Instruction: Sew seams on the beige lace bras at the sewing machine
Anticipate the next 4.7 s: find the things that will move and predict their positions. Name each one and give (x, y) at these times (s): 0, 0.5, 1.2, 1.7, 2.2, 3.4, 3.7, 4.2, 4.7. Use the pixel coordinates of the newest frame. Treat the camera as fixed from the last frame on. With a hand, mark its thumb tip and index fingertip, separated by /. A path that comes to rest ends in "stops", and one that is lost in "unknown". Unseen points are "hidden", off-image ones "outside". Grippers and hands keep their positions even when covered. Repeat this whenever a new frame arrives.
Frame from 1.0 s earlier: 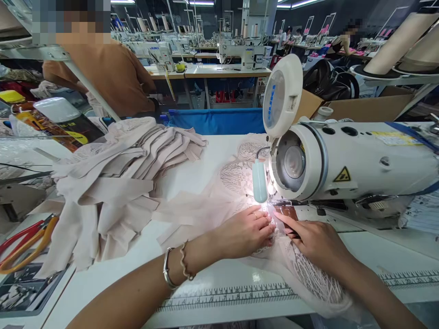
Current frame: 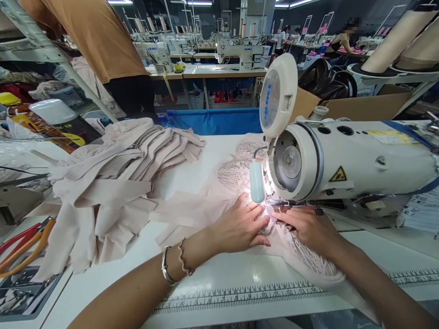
beige lace bra: (273, 232) (275, 231) (275, 228) (273, 222) (278, 223) stops
beige lace bra: (248, 147) (248, 147) (248, 147) (248, 147) (217, 160) (23, 160) outside hidden hidden
small dark thread snips: (289, 228) (302, 234) (296, 232) (293, 222) hidden (233, 242) (245, 302) outside outside
left hand: (275, 248)/(267, 220) (277, 246)/(265, 224) (276, 245)/(269, 219) (267, 218)/(263, 211) (197, 134)/(209, 140) outside/(32, 125) outside outside outside
right hand: (295, 221)/(271, 215) (298, 226)/(288, 219) (306, 222)/(276, 217) (297, 213)/(278, 210) (274, 267)/(267, 273) (227, 206)/(224, 225) (222, 307)/(241, 312) outside outside

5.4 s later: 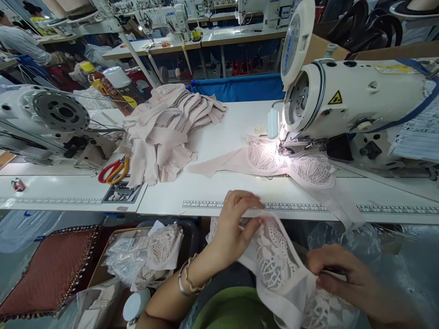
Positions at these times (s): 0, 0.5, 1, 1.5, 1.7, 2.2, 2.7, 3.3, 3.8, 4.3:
beige lace bra: (288, 274) (290, 250) (279, 241) (277, 237) (282, 245) (286, 242) (289, 242) (289, 243) (287, 247) (289, 246)
small dark thread snips: (335, 273) (308, 265) (335, 255) (334, 243) (351, 251) (318, 248) (328, 240) (322, 245) (308, 238) (309, 235)
left hand: (270, 224)/(268, 222) (285, 250)/(280, 249) (254, 228)/(251, 228) (254, 227)/(251, 227) (259, 235)/(254, 231) (284, 244)/(277, 250) (284, 244)/(276, 250) (294, 250)/(290, 237) (300, 235)/(298, 243) (295, 237)/(295, 246)
right hand: (305, 270)/(314, 287) (296, 254)/(291, 260) (312, 245)/(315, 257) (310, 233)/(310, 242) (321, 245)/(326, 259) (293, 250)/(297, 247) (303, 231)/(309, 245) (297, 233)/(304, 237) (306, 227)/(304, 241) (291, 226)/(292, 230)

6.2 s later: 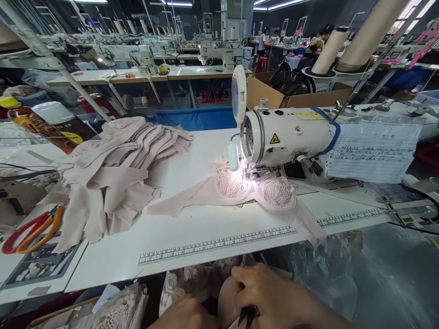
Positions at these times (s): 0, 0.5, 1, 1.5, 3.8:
beige lace bra: (252, 189) (252, 189) (252, 189) (252, 189) (260, 197)
beige lace bra: (230, 300) (187, 305) (163, 298) (167, 285) hidden
small dark thread snips: (247, 316) (255, 262) (235, 260) (215, 251) (272, 184)
right hand: outside/(242, 319) (238, 272)/(242, 278) (218, 266)/(223, 278) (208, 253)/(211, 249) (271, 181)/(266, 180)

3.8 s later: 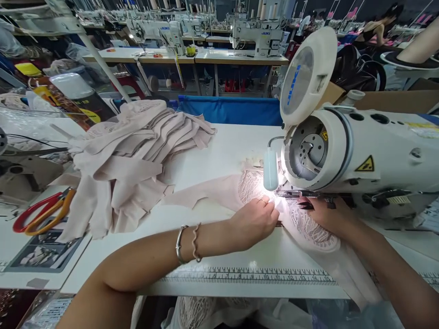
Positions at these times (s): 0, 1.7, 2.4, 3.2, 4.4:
small dark thread snips: (306, 205) (293, 218) (298, 206) (294, 213) (293, 211)
left hand: (265, 214)/(265, 222) (264, 197)/(268, 201) (285, 229)/(275, 210) (280, 220)/(277, 202) (262, 200)/(261, 211)
right hand: (305, 201)/(298, 198) (298, 213)/(281, 206) (294, 204)/(292, 203) (303, 210)/(282, 199) (300, 212)/(282, 200)

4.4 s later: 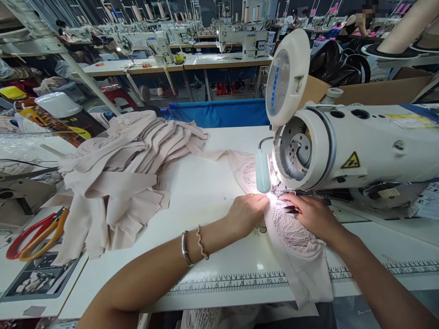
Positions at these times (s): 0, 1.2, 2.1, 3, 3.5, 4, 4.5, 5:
beige lace bra: (280, 219) (278, 216) (280, 223) (276, 222) (270, 211) (277, 218) (266, 217) (258, 213)
small dark thread snips: (292, 209) (291, 213) (296, 212) (293, 214) (290, 214) (292, 214) (293, 221) (297, 221)
left hand: (259, 202)/(259, 212) (260, 201)/(263, 207) (274, 224)/(275, 205) (268, 213)/(272, 200) (264, 203)/(270, 202) (277, 221)/(277, 211) (269, 210)/(269, 213) (262, 202)/(259, 210)
right hand: (299, 209)/(280, 199) (300, 208)/(275, 199) (301, 210)/(279, 200) (297, 207)/(278, 199) (298, 212)/(275, 198) (297, 211)/(272, 200) (302, 211)/(275, 209) (301, 211)/(275, 206)

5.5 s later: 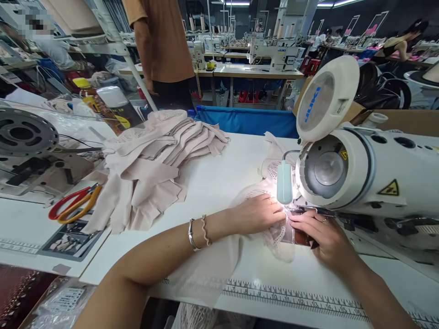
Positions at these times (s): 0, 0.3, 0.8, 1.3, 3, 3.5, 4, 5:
beige lace bra: (271, 227) (271, 225) (258, 201) (259, 199) (257, 182) stops
beige lace bra: hidden hidden hidden hidden (134, 161) (119, 171) (246, 284) (260, 282)
small dark thread snips: (312, 242) (310, 240) (312, 242) (313, 242) hidden hidden hidden (272, 264)
left hand: (277, 214)/(273, 221) (274, 213)/(272, 220) (282, 223)/(274, 221) (281, 227)/(287, 228) (128, 157)/(135, 152) (98, 133)/(106, 131) (213, 230)/(231, 218) (261, 270)/(238, 292)

